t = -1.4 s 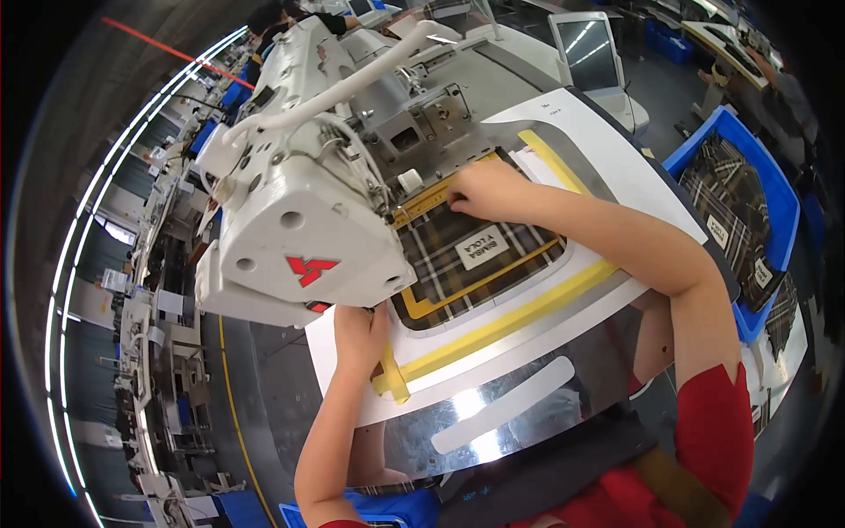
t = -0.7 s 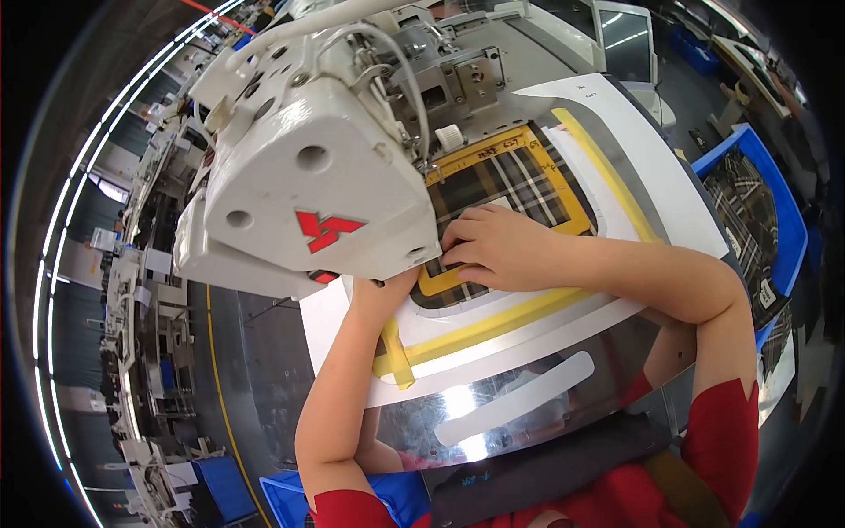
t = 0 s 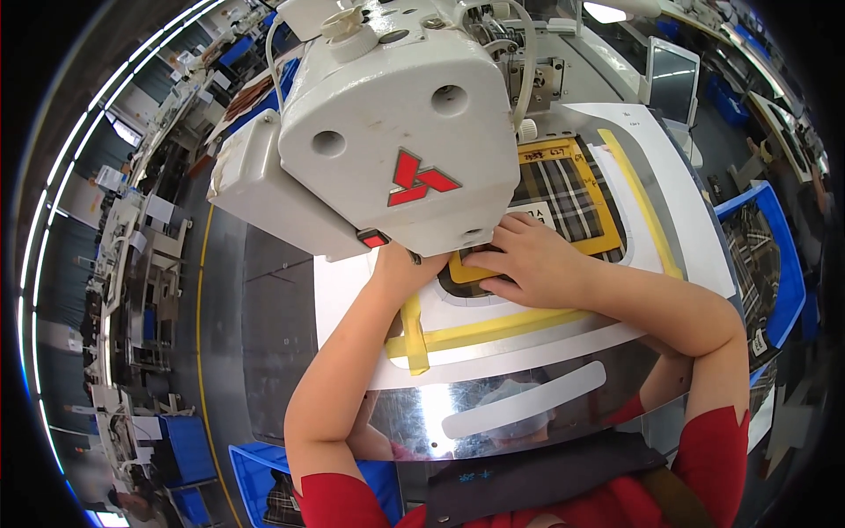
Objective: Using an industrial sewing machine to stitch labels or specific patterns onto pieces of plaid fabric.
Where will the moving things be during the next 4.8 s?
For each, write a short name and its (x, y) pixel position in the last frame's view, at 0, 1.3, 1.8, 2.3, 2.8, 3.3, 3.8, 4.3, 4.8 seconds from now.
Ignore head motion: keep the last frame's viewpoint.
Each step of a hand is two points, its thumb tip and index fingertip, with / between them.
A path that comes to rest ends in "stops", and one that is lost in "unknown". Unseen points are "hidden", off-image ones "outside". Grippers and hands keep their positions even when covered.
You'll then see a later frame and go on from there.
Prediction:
plaid fabric piece with label: (531, 207) (532, 205) (531, 201) (536, 201) (510, 242) (517, 279) (522, 285) (525, 287) (524, 292)
white sewing template with yellow frame: (528, 231) (528, 231) (528, 231) (534, 220) (515, 249) (516, 284) (521, 293) (526, 296) (518, 303)
left hand: (448, 241)/(449, 218) (444, 226)/(455, 195) (448, 221)/(456, 192) (454, 224)/(465, 196) (422, 231)/(437, 211) (417, 257)/(418, 234) (430, 316)/(428, 283) (480, 322)/(486, 273) (485, 320)/(487, 276)
right hand: (486, 286)/(469, 264) (496, 280)/(477, 265) (499, 268)/(486, 254) (498, 269)/(487, 254) (488, 249)/(475, 227) (490, 279)/(475, 251) (571, 272)/(569, 232) (582, 264)/(577, 231) (585, 265)/(580, 233)

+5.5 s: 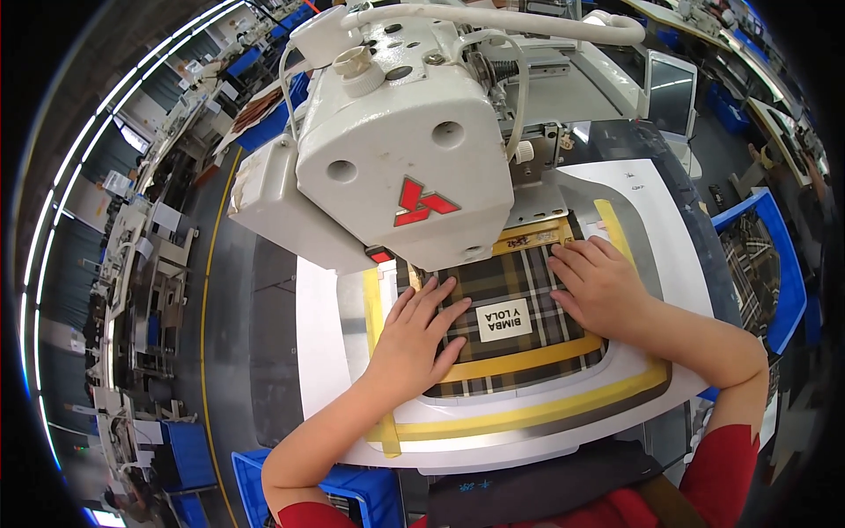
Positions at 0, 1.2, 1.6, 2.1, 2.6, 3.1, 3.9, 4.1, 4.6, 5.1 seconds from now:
plaid fabric piece with label: (502, 314) (494, 313) (491, 309) (484, 306) (481, 295) (466, 272) (427, 264) (425, 264) (421, 266) (475, 239)
white rounded strip: (499, 465) (499, 465) (499, 465) (499, 465) (499, 465) (499, 465) (499, 465) (499, 465) (470, 408) (421, 411)
white sewing template with yellow frame: (499, 323) (506, 319) (503, 317) (498, 313) (494, 303) (478, 282) (442, 269) (435, 271) (429, 275) (476, 252)
left hand: (461, 340)/(464, 301) (531, 323)/(529, 282) (536, 331)/(533, 287) (526, 331)/(540, 308) (526, 354)/(529, 321) (517, 320)/(515, 283) (491, 311)/(478, 264) (488, 341)/(482, 286) (495, 409)/(522, 381) (444, 370)/(457, 358)
right hand: (557, 294)/(555, 260) (552, 298)/(545, 273) (567, 350)/(560, 335) (561, 351)/(555, 333) (559, 335)/(551, 323) (549, 301)/(537, 285) (525, 276)/(512, 263) (526, 285)/(512, 269) (513, 281)/(507, 237) (574, 268)/(563, 223)

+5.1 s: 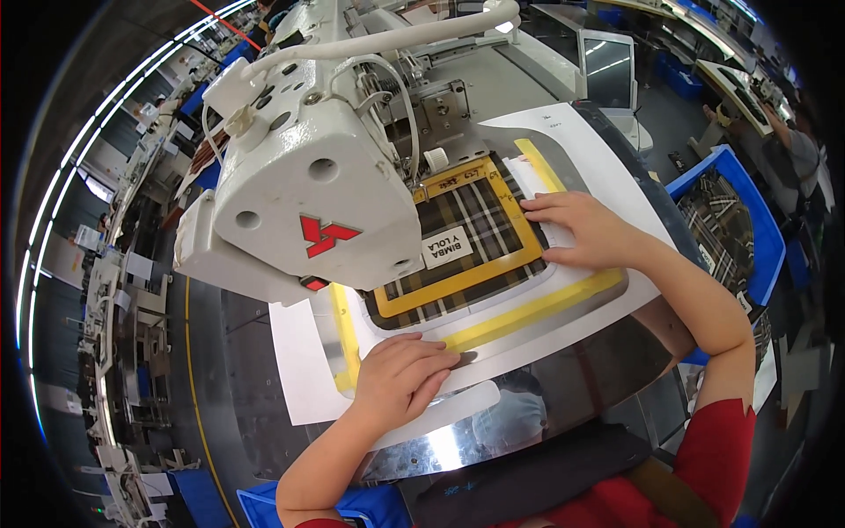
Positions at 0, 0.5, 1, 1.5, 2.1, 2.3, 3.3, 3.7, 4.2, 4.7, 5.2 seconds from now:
plaid fabric piece with label: (452, 243) (490, 233) (608, 204) (240, 490) outside stops
white rounded strip: (429, 413) (458, 405) (468, 394) (476, 383) (483, 372) (546, 345) (482, 287) (482, 262) (503, 246) (502, 238) (502, 245)
white sewing template with yellow frame: (456, 253) (500, 230) stops
left hand: (444, 369)/(455, 356) (466, 356)/(475, 345) (544, 315)/(523, 261) (240, 527)/(224, 520) (416, 412)/(391, 363) (551, 367)/(542, 312) (485, 319)/(473, 304) (497, 321)/(481, 276) (491, 322)/(475, 276) (492, 322)/(482, 280) (447, 344)/(436, 320)
right hand: (549, 254)/(531, 215) (576, 236)/(567, 218) (619, 171)/(606, 155) (542, 351)/(533, 345) (555, 334)/(543, 329) (584, 335)/(575, 331) (488, 272)/(500, 261) (486, 262)/(501, 250) (546, 236)/(562, 227) (542, 211)/(556, 202) (555, 240)/(558, 229)

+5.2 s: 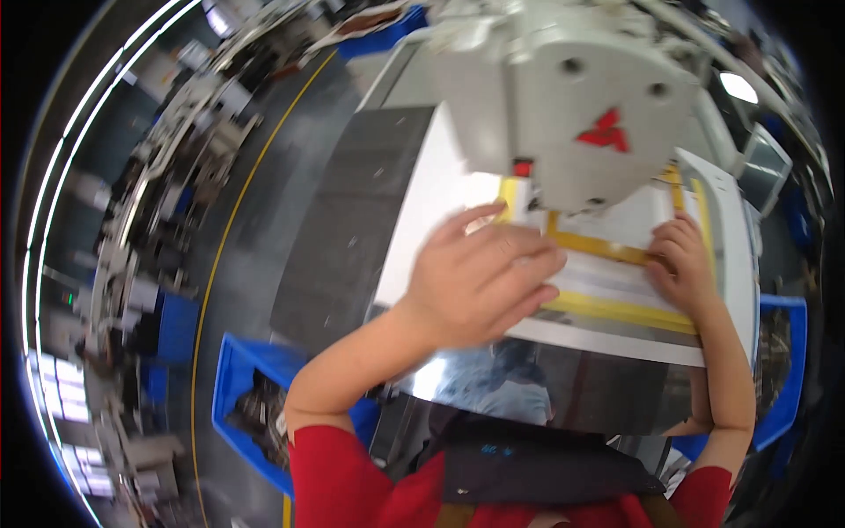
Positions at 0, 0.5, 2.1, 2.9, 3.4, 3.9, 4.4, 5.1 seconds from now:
plain plaid fabric panel: hidden (339, 357) (427, 272) (428, 279) (440, 275) (544, 271) (570, 266) (586, 213)
left hand: (534, 288)/(540, 258) (372, 346)/(364, 345) (463, 281)/(456, 263) (478, 219)/(469, 211) (479, 200)/(466, 188) (489, 203)/(488, 178) (502, 194)/(512, 170) (487, 191)/(495, 171)
right hand: (651, 266)/(660, 258) (595, 354)/(599, 338) (569, 350)/(572, 341) (497, 316)/(461, 302) (527, 298)/(504, 282) (641, 312)/(629, 292) (679, 231)/(678, 215) (683, 180)/(683, 172)

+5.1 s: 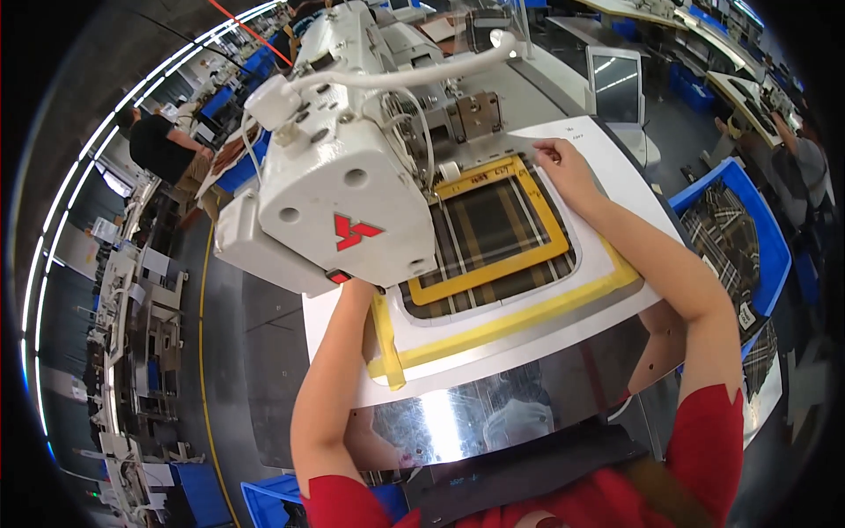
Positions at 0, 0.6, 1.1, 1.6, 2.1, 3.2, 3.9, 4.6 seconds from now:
plain plaid fabric panel: (482, 238) (485, 245) (484, 246) (489, 246) (453, 251) (453, 251) (453, 251) hidden
plaid fabric piece with label: (711, 272) (711, 272) (711, 272) (711, 272) (711, 272) (559, 249) (475, 250) (494, 239)
left hand: (379, 275)/(377, 254) (474, 362)/(465, 316) (467, 365)/(464, 326) (469, 361)/(460, 328) (446, 361)/(441, 330) (404, 319)/(401, 304) (410, 262)/(412, 235) (424, 272)/(424, 243)
right hand: (540, 160)/(538, 152) (558, 321)/(551, 280) (558, 328)/(553, 284) (558, 330)/(555, 286) (566, 301)/(563, 271) (553, 202)/(553, 197) (453, 224)/(455, 215) (463, 308)/(451, 293)

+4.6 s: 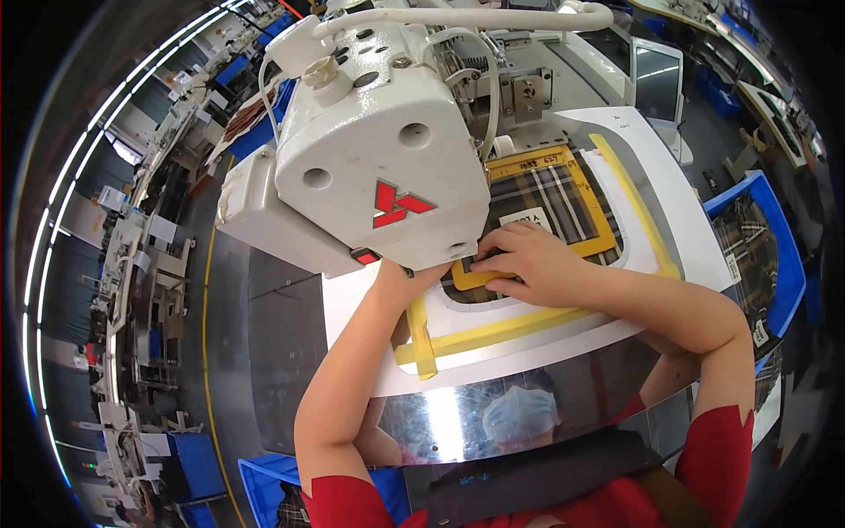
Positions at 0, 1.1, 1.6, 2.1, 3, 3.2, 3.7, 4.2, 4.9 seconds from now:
plaid fabric piece with label: (526, 218) (527, 211) (520, 218) (510, 254) (519, 252) (520, 250) (524, 249) (517, 248) (508, 249)
white sewing template with yellow frame: (526, 235) (517, 231) (521, 237) (513, 258) (524, 247) (522, 246) (524, 250) (518, 246) (524, 238)
left hand: (449, 247)/(451, 216) (445, 236)/(456, 218) (433, 235)/(446, 218) (420, 241)/(424, 223) (475, 282)/(476, 247) (472, 281)/(475, 247) (478, 278)/(480, 249) (471, 273)/(472, 244) (497, 263)/(489, 229)
right hand: (492, 289)/(479, 272) (496, 276)/(488, 262) (492, 252)/(485, 241) (479, 251)/(465, 227) (576, 226)/(568, 196) (574, 223)/(567, 196) (579, 224)/(571, 198) (573, 224)/(565, 197) (563, 230)/(558, 202)

